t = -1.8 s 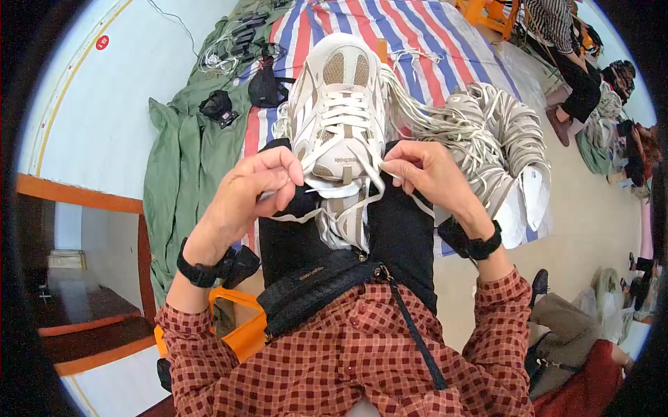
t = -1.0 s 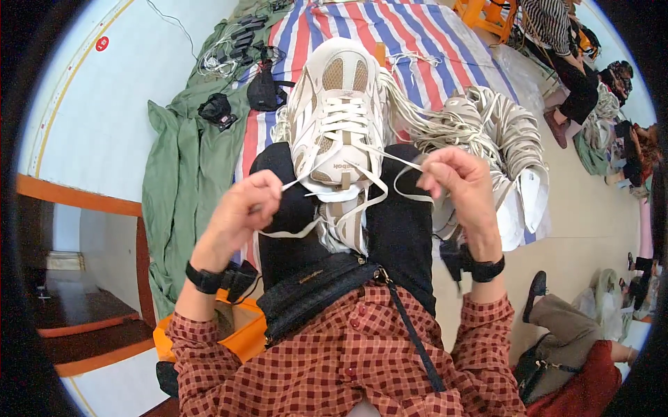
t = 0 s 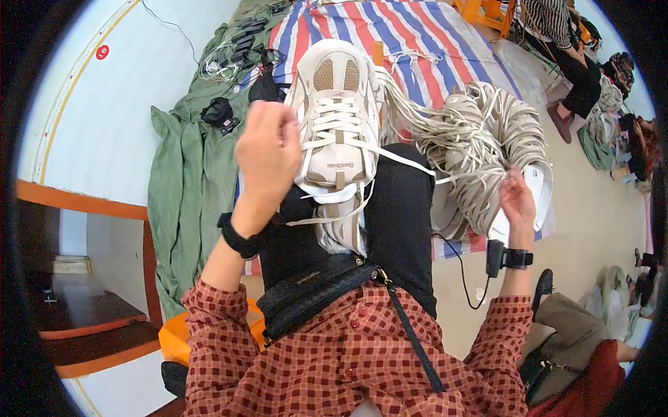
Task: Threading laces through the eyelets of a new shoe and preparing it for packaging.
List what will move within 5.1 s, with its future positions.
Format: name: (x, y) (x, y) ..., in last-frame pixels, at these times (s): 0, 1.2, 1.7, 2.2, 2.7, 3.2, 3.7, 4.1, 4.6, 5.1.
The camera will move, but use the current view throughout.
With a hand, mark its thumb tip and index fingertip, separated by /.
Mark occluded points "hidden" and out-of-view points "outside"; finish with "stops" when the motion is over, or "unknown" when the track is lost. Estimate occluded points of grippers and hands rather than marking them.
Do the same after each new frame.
white and beige laced sneaker upper: (334, 120) (337, 120) (331, 118) (317, 121) (317, 122) (325, 119) (331, 119) (334, 118) (349, 117) (335, 117)
white flat shoelace: (336, 129) (342, 126) (345, 124) (321, 106) (323, 120) (339, 117) (349, 119) (342, 120) (340, 115) (349, 120)
left hand: (289, 121)/(289, 119) (318, 146)/(316, 138) (151, 155)/(158, 149) (137, 162)/(141, 154) (291, 144)/(296, 143) (300, 142)/(304, 132) (320, 142)/(312, 138) (315, 146)/(307, 139) (307, 140)/(306, 130) (309, 141)/(305, 135)
right hand: (518, 172)/(513, 165) (376, 136)/(387, 156) (374, 128)/(380, 121) (331, 109)/(340, 110) (355, 109)/(352, 105) (377, 150)/(374, 145) (387, 153)/(395, 132) (382, 155)/(381, 129) (367, 158)/(366, 144) (354, 197)/(341, 191)

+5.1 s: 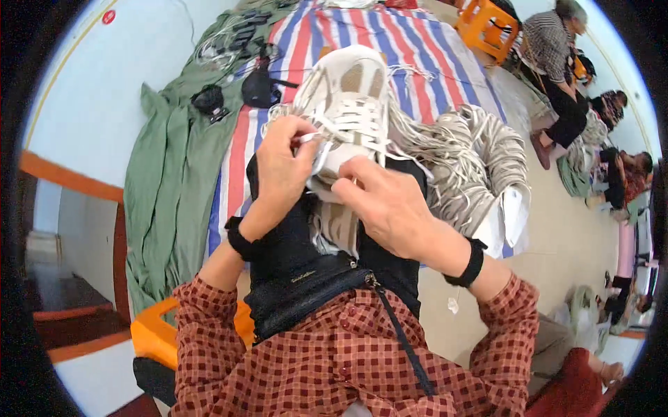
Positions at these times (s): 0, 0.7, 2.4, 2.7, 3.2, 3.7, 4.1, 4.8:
white flat shoelace: (355, 123) (354, 114) (351, 136) (350, 133) (348, 131) (353, 131) (353, 135) (349, 131)
left hand: (313, 138)/(310, 133) (309, 141)/(320, 126) (332, 138)/(330, 129) (319, 154)/(321, 139) (345, 190)/(340, 166) (299, 206)/(295, 214) (230, 197)/(234, 205) (129, 139)/(136, 127)
right hand: (356, 198)/(346, 191) (343, 143)/(346, 139) (454, 235)/(456, 237) (475, 239)/(477, 241) (397, 177)/(398, 169) (390, 146)/(394, 148) (429, 189)/(425, 202) (532, 220)/(533, 202)

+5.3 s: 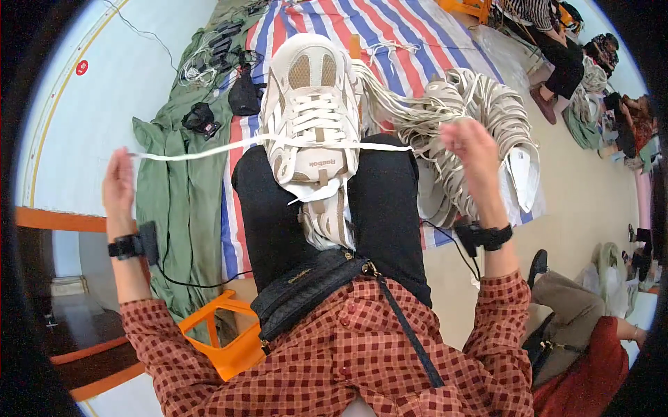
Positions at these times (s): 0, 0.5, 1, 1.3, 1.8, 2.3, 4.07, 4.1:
left hand: (117, 158)/(122, 148) (279, 153)/(278, 155) (291, 145)/(284, 146) (295, 149)/(286, 148) (292, 149)/(284, 148) (290, 153)/(283, 151) (338, 191)/(341, 178) (340, 186)/(339, 168)
right hand: (467, 125)/(455, 124) (399, 140)/(394, 137) (385, 146)/(382, 144) (373, 135)/(371, 136) (361, 142)/(369, 143) (362, 138)/(367, 140) (363, 151)/(364, 131) (364, 150)/(365, 132)

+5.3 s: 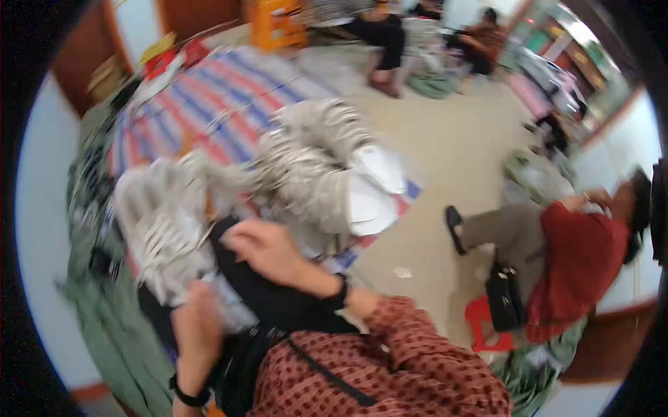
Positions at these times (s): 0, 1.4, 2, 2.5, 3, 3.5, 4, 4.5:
white flat shoelace: (167, 245) (174, 238) (176, 241) (174, 239) (172, 240) (172, 247) (154, 258) (177, 232)
left hand: (215, 299)/(214, 301) (175, 265)/(166, 254) (153, 267)/(149, 257) (215, 280)/(202, 266) (213, 265)/(215, 267) (145, 335)/(147, 330) (79, 342)/(75, 328) (65, 311)/(64, 299)
right hand: (232, 244)/(230, 241) (227, 329)/(228, 326) (343, 251)/(343, 270) (226, 244)/(220, 238) (217, 237)/(214, 227) (231, 256)/(223, 239) (337, 190)/(311, 172) (353, 145)/(344, 141)

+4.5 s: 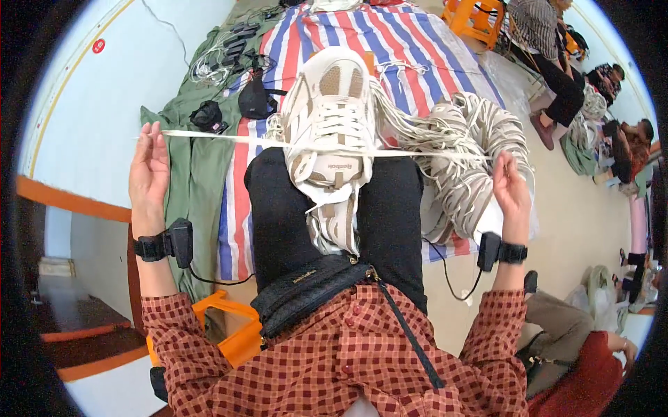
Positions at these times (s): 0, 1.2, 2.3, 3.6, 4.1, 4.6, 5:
white flat shoelace: (338, 130) (333, 132) (331, 128) (325, 122) (342, 132) (335, 129) (335, 132)
left hand: (142, 135)/(149, 125) (348, 180)/(353, 185) (286, 165)/(282, 164) (280, 152)/(281, 143) (317, 213)/(320, 207) (294, 155)/(283, 137) (304, 168)/(304, 149)
right hand: (511, 161)/(506, 152) (369, 163)/(377, 178) (333, 171)/(327, 147) (345, 173)/(351, 159) (344, 250)/(344, 243) (323, 193)/(312, 189) (316, 208)/(322, 225)

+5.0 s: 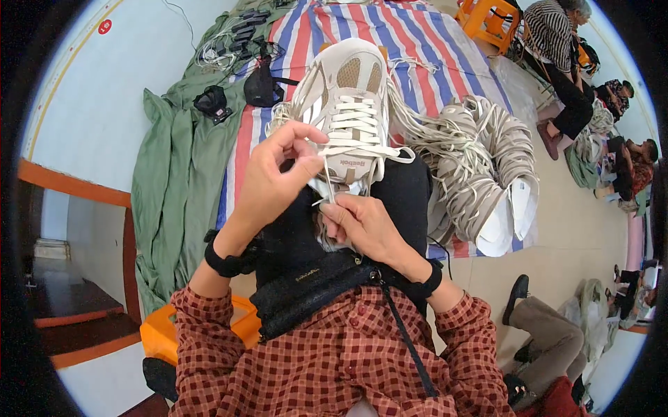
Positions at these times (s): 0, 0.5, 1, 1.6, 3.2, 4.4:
white and beige laced sneaker upper: (347, 115) (346, 116) (343, 117) (341, 117) (386, 176) (342, 213)
left hand: (318, 162)/(319, 142) (328, 158)/(329, 153) (319, 164)/(317, 156) (377, 175)/(380, 173) (310, 113)/(341, 81) (327, 137)/(319, 103)
right hand: (326, 205)/(330, 223) (329, 209)/(343, 221) (360, 222)/(363, 213) (400, 169)/(405, 166) (436, 171)/(427, 145) (388, 151)/(403, 156)

